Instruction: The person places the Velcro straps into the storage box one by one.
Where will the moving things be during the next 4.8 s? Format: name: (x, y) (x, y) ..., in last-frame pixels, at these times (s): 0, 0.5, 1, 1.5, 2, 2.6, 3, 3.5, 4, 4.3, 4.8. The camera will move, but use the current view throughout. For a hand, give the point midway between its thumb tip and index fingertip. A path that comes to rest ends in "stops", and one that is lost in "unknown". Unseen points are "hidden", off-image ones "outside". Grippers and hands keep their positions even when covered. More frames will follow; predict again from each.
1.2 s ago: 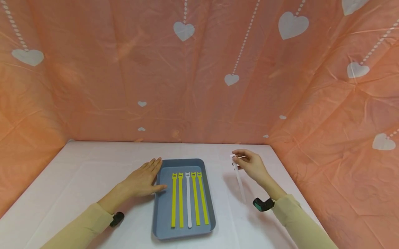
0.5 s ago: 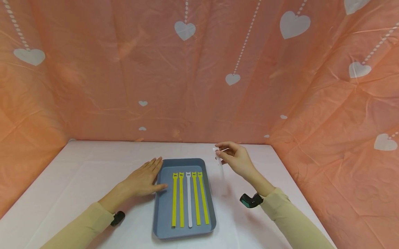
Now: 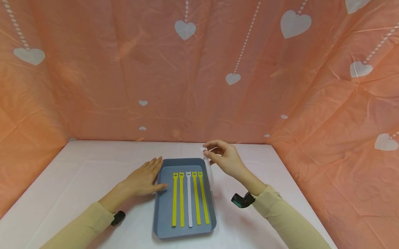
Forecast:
white Velcro strap: (209, 172) (196, 173) (179, 182) (167, 192) (168, 189) (170, 186) (169, 188) (168, 191) (167, 197) (168, 199) hidden
right hand: (201, 151) (189, 154) (173, 163) (162, 172) (163, 168) (167, 160) (167, 158) (166, 165) (163, 170) (163, 172) unknown

